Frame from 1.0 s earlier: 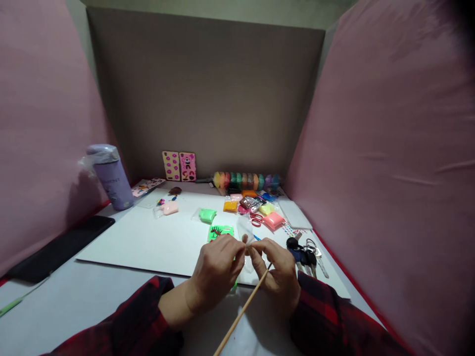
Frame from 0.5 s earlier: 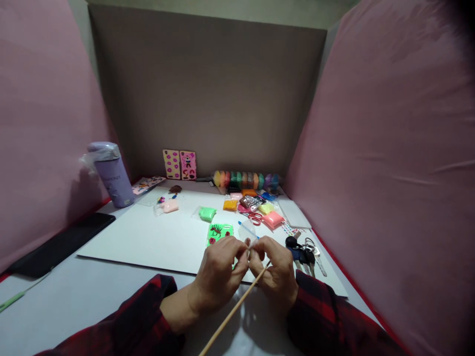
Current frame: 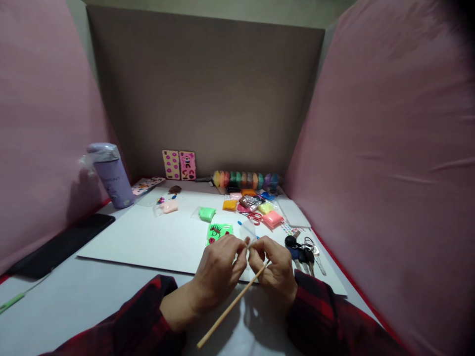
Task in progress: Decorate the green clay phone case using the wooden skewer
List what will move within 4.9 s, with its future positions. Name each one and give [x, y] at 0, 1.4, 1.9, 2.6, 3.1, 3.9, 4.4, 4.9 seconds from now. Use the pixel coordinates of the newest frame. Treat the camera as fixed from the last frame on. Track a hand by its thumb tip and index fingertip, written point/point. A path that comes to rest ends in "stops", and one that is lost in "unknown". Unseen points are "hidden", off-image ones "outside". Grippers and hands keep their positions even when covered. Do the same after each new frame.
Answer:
wooden skewer: [235, 303] [251, 291] [318, 258] [287, 308] [257, 219] [243, 230] [238, 241] [241, 238]
small clear plastic bag: [248, 235] [248, 240] [245, 238] [245, 246] [257, 229] hidden hidden hidden
left hand: [245, 249]/[244, 259] [239, 239]/[240, 246] [237, 240]/[234, 239] [247, 251]/[246, 254] [226, 233]/[221, 228] [222, 234]/[225, 235] [225, 237]/[224, 238] [224, 279]/[238, 277]
right hand: [252, 249]/[253, 259] [259, 240]/[260, 239] [256, 235]/[256, 243] [250, 245]/[249, 250] [268, 221]/[267, 228] [257, 236]/[259, 222] [255, 243]/[257, 242] [259, 231]/[261, 230]

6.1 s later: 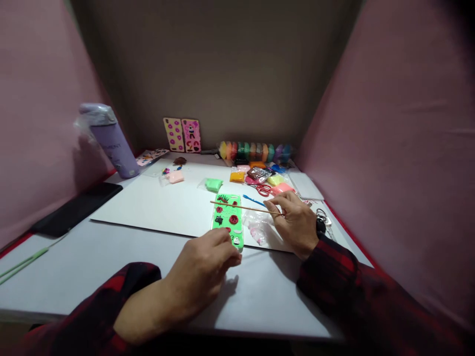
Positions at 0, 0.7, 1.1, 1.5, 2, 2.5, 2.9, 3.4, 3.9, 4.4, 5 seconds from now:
wooden skewer: [247, 209] [249, 208] [250, 210] [251, 212] [252, 212] [252, 212] [251, 211] [247, 218] [264, 258] [268, 256] [259, 251]
bag of pale peach clay: [176, 177] [176, 177] [176, 177] [176, 177] [176, 177] [176, 177] [175, 181] [191, 176] [228, 220] [234, 230] [228, 214]
empty clear plastic wrapper: [164, 180] [164, 180] [164, 180] [164, 173] [165, 166] hidden hidden hidden [149, 169] stops
left hand: [232, 252]/[238, 262] [217, 213]/[219, 218] [165, 158]/[163, 161] [173, 167]/[175, 169] [167, 164]/[169, 164] [160, 182]/[158, 183] [169, 174]/[168, 173] [193, 170]/[191, 177] [226, 206]/[228, 212] [231, 221]/[232, 230] [219, 207]/[222, 215]
right hand: [268, 201]/[268, 205] [269, 200]/[270, 204] [267, 201]/[268, 205] [267, 202]/[268, 207] [267, 202]/[267, 208] [267, 202]/[268, 207] [268, 201]/[268, 206] [259, 200]/[256, 202] [244, 215]/[240, 220] [244, 226]/[241, 228] [238, 224]/[237, 225]

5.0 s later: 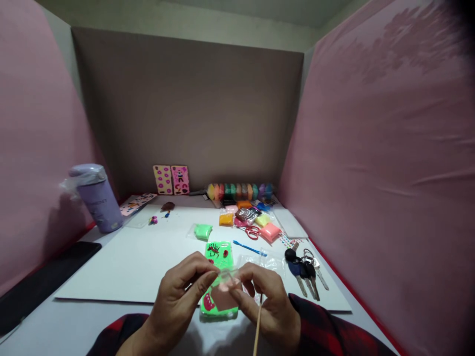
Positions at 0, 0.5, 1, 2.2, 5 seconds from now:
wooden skewer: [258, 324] [263, 320] [264, 323] [262, 309] hidden
bag of pale peach clay: [225, 294] [233, 280] [238, 272] [188, 238] hidden
left hand: [214, 273]/[218, 282] [207, 254]/[200, 262] [226, 262]/[231, 259] [191, 231]/[193, 230] [269, 203]/[268, 201]
right hand: [234, 291]/[233, 291] [240, 281]/[239, 284] [245, 276]/[243, 274] [250, 270]/[245, 268] [265, 262]/[256, 258]

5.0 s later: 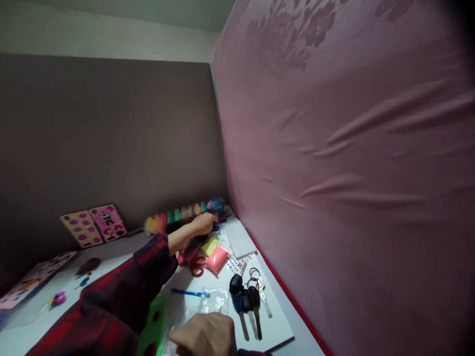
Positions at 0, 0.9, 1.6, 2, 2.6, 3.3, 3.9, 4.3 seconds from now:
small stack of picture cards: hidden hidden hidden hidden [221, 207] [142, 238] [57, 328] [55, 333]

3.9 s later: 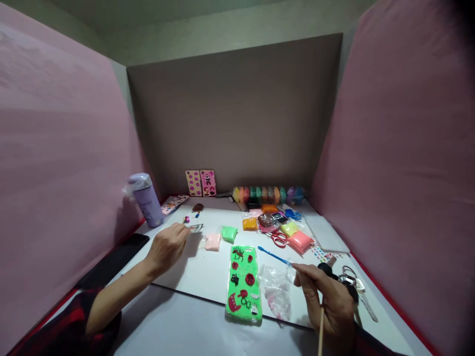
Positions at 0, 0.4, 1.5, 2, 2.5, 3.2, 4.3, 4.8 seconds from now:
wooden skewer: [321, 331] [312, 332] [389, 295] [382, 292] [379, 293] [424, 327] [354, 305] hidden
small stack of picture cards: [194, 229] [192, 233] [187, 242] stops
flat yellow oval piece: hidden hidden hidden hidden hidden [325, 194] [188, 217] [187, 228]
left hand: [187, 234]/[189, 238] [210, 237]/[209, 243] unknown
right hand: [302, 277]/[294, 267] [299, 280]/[289, 269] [349, 244]/[324, 244] [347, 245]/[322, 245] [346, 246]/[321, 245] [347, 251]/[329, 247] [322, 265]/[318, 258] unknown

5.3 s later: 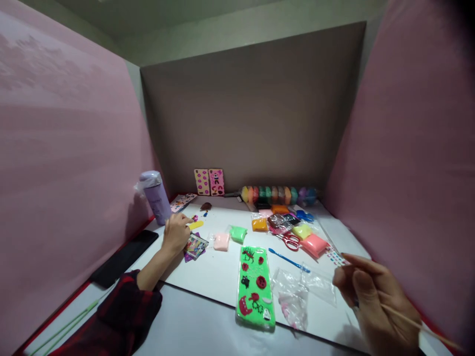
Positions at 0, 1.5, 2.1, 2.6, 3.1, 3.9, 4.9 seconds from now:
wooden skewer: hidden [386, 320] [369, 353] outside [324, 270] [338, 236] [243, 247]
left hand: [185, 226]/[194, 223] [281, 297]/[280, 295] [306, 287]/[300, 289] [296, 326]/[307, 312] [274, 319]/[280, 322] [257, 315]/[264, 320] [254, 302]/[265, 306]

